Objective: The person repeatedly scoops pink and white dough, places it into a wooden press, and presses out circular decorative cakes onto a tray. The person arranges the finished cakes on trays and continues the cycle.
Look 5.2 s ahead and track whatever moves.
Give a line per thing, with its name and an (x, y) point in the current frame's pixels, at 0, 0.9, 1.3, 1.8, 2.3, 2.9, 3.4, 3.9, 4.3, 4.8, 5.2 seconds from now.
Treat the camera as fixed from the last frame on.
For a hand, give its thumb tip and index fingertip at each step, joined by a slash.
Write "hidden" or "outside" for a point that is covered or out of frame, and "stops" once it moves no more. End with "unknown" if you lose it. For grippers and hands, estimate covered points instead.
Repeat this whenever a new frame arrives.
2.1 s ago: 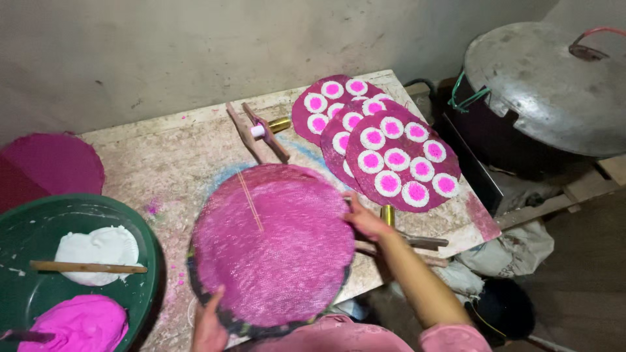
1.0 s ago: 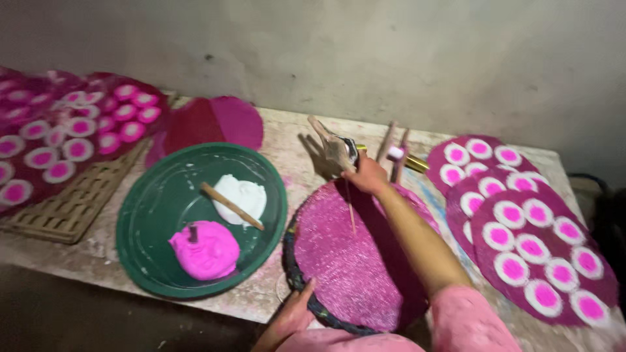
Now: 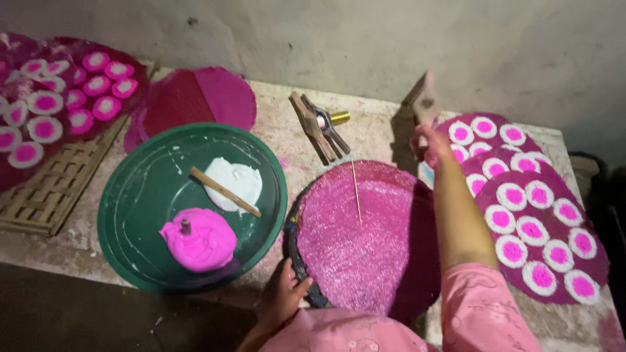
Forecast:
round tray covered with pink mesh: (364, 242) (377, 239) stops
pink-stained wooden press with brass nozzle: (425, 110) (543, 270) (500, 246) (476, 241) (379, 254) (348, 243) (358, 231) (368, 239) (445, 211) (498, 240) (486, 253)
small white plastic ring: hidden hidden hidden (293, 286) (342, 259) (342, 259) (342, 259) (342, 259) (343, 257) (340, 222) (337, 223)
thin bamboo skewer: (356, 194) (312, 143) (291, 156) stops
left hand: (314, 275)/(295, 249) (331, 157)/(317, 150) (303, 237)/(288, 216) (283, 282)/(283, 282) (303, 191)/(345, 182) (278, 196)/(292, 201) (293, 183)/(305, 190) (302, 197)/(314, 202) (349, 282)/(339, 225) (345, 240)/(329, 194) (320, 250)/(332, 232)
right hand: (410, 113)/(407, 122) (520, 329)/(516, 276) (476, 307)/(476, 259) (455, 304)/(440, 263) (427, 282)/(395, 305) (378, 252)/(394, 291) (382, 243)/(394, 268) (397, 249)/(410, 278) (485, 242)/(439, 248) (529, 282)/(465, 266) (512, 292)/(453, 280)

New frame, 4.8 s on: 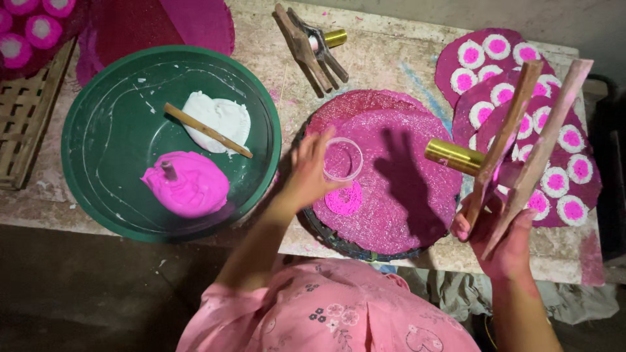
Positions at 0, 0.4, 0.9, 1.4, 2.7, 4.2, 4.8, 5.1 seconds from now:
pink-stained wooden press with brass nozzle: (509, 171) (494, 185) (431, 172) (352, 158) (404, 138) (219, 267) (157, 156) (150, 164)
small white plastic ring: (341, 159) (337, 162) (340, 181) (362, 135) stops
left hand: (343, 178)/(325, 130) (317, 189)/(330, 171) (340, 185)/(329, 152) (260, 108)/(286, 122) (329, 126)/(334, 111) (150, 275)/(165, 256) (172, 190)/(174, 183) (166, 198)/(164, 193)
right hand: (539, 212)/(469, 199) (519, 222)/(456, 212) (456, 196)/(418, 212) (382, 162)/(389, 191) (442, 151)/(440, 173) (296, 292)/(310, 257) (188, 174)/(136, 153) (165, 194)/(126, 185)

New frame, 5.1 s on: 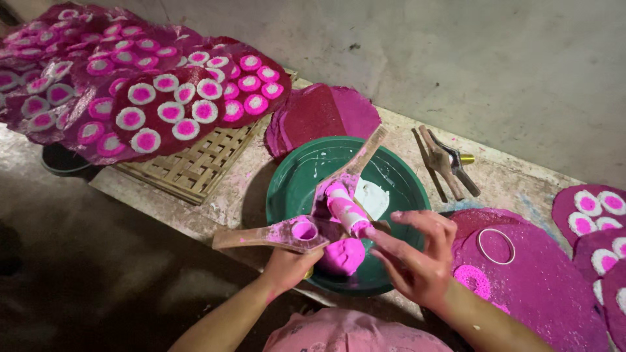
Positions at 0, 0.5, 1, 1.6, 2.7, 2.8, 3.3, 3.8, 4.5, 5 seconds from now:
pink-stained wooden press with brass nozzle: (320, 217) (307, 206) (284, 203) (295, 213) (290, 212) (294, 208) (325, 218) (314, 213) (312, 210) (308, 186)
dark pink-stained spatula stick: (350, 229) (350, 229) (350, 229) (338, 239) (354, 275) (366, 276) (356, 216) (356, 217) (342, 209) (308, 177)
lump of pink dough: (342, 255) (342, 255) (342, 255) (342, 255) (331, 249) stops
left hand: (322, 248)/(321, 244) (312, 230)/(311, 233) (295, 226)/(293, 224) (307, 222)/(302, 217) (304, 224)/(297, 217) (308, 219)/(304, 210) (334, 235)/(334, 219) (321, 226)/(319, 209) (315, 215)/(313, 183) (316, 198)/(306, 182)
right hand: (375, 247)/(374, 233) (407, 221)/(412, 214) (444, 169)/(441, 157) (350, 254)/(351, 247) (380, 297)/(371, 284) (394, 288)/(371, 275) (382, 228)/(379, 222) (392, 224)/(383, 211) (370, 236)/(356, 215) (350, 222)/(336, 189)

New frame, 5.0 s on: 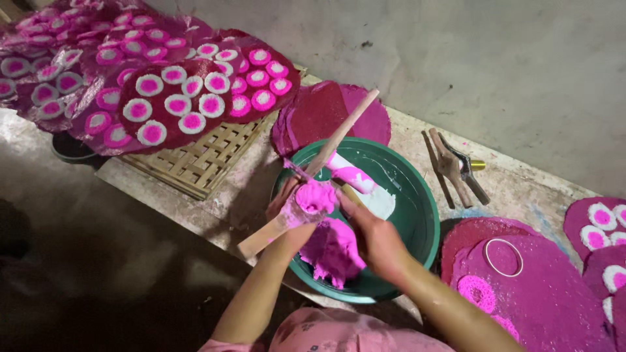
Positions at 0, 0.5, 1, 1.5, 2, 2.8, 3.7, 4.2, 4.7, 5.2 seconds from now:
round tray covered with pink mesh: (523, 293) (523, 293) (523, 293) (523, 293) (523, 293) (523, 293) (510, 315) (524, 315) stops
pink-stained wooden press with brass nozzle: (313, 186) (316, 181) (295, 194) (296, 218) (320, 202) outside outside outside (543, 350) (510, 297)
small white plastic ring: (504, 257) (504, 257) (504, 257) (504, 257) (504, 257) (504, 257) (504, 257) (470, 288) (480, 310) (480, 310)
dark pink-stained spatula stick: (313, 181) (349, 222) (356, 235) (386, 232) stops
lump of pink dough: (333, 250) (333, 250) (333, 250) (335, 247) (345, 248) stops
left hand: (320, 199)/(311, 182) (322, 195)/(301, 162) (304, 203)/(290, 180) (305, 214)/(285, 199) (325, 232)/(334, 221) outside (427, 275)/(419, 256) (456, 308)/(460, 301) (493, 275)/(499, 261) (437, 220)/(451, 236)
right hand: (354, 227)/(341, 193) (361, 237)/(353, 208) (364, 253)/(354, 241) (306, 267)/(294, 241) (412, 189)/(365, 153) outside outside outside outside (551, 330)/outside

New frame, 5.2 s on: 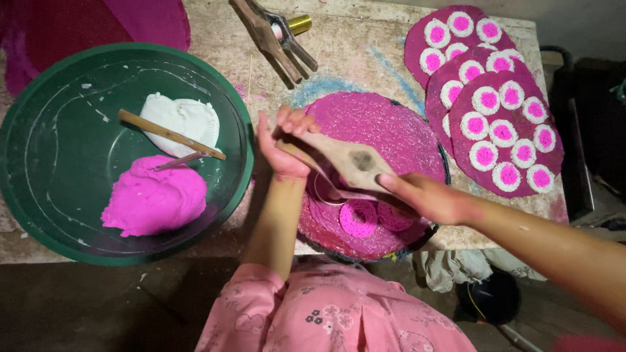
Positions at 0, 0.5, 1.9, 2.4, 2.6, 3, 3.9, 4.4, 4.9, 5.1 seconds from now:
pink-stained wooden press with brass nozzle: (350, 163) (360, 160) (489, 165) (468, 170) (452, 168) (406, 168) (338, 149) (324, 153) (407, 118) (430, 140)
small white plastic ring: (332, 188) (332, 188) (336, 176) (324, 148) (317, 159) (322, 169) stops
left hand: (260, 114)/(280, 125) (278, 112)/(293, 125) (338, 199)/(337, 142) (302, 175)/(289, 144) (315, 183)/(317, 173) (325, 187)/(321, 164) (273, 108)/(279, 122) (261, 107)/(266, 120) (322, 169)/(318, 139) (304, 197)/(318, 175)
right hand: (384, 180)/(388, 203) (386, 176)/(396, 189) (516, 199)/(455, 199) (497, 205)/(435, 202) (482, 200)/(423, 200) (441, 195)/(401, 206) (365, 155)/(373, 172) (350, 161)/(358, 173) (445, 142)/(433, 167) (462, 171)/(432, 189)

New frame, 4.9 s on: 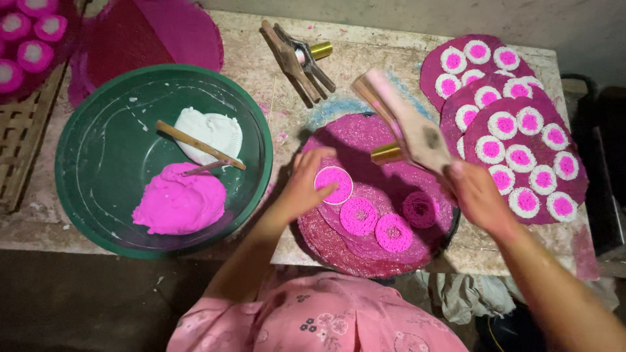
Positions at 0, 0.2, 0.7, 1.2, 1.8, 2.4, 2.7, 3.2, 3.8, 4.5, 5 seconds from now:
pink-stained wooden press with brass nozzle: (419, 139) (441, 161) (455, 178) (466, 179) (299, 270) (190, 202) (174, 190) (127, 173) (124, 171) (167, 185) (145, 183)
small white plastic ring: (334, 185) (333, 185) (334, 185) (346, 152) (338, 150) (338, 150) (338, 150) (338, 150) (338, 150) (338, 150) hidden
dark pink-stained spatula stick: (204, 168) (204, 168) (204, 168) (204, 168) (204, 168) (204, 168) (210, 168) (217, 168) (212, 191) (191, 174) (150, 182)
left hand: (335, 184)/(332, 156) (316, 210)/(331, 189) (323, 197)/(334, 174) (351, 173)/(335, 114) (284, 281)/(304, 243) (142, 225)/(154, 199) (147, 223)/(176, 207) (150, 185)/(131, 171) (147, 181)/(127, 171) (188, 199)/(174, 171) (164, 187)/(152, 165)
right hand: (455, 164)/(444, 188) (473, 192)/(444, 209) (477, 210)/(442, 220) (484, 218)/(446, 220) (332, 263)/(314, 226) (303, 213)/(289, 198) (234, 136)/(193, 133) (240, 175)/(235, 165) (234, 199)/(221, 194) (222, 177)/(214, 165) (230, 185)/(197, 162)

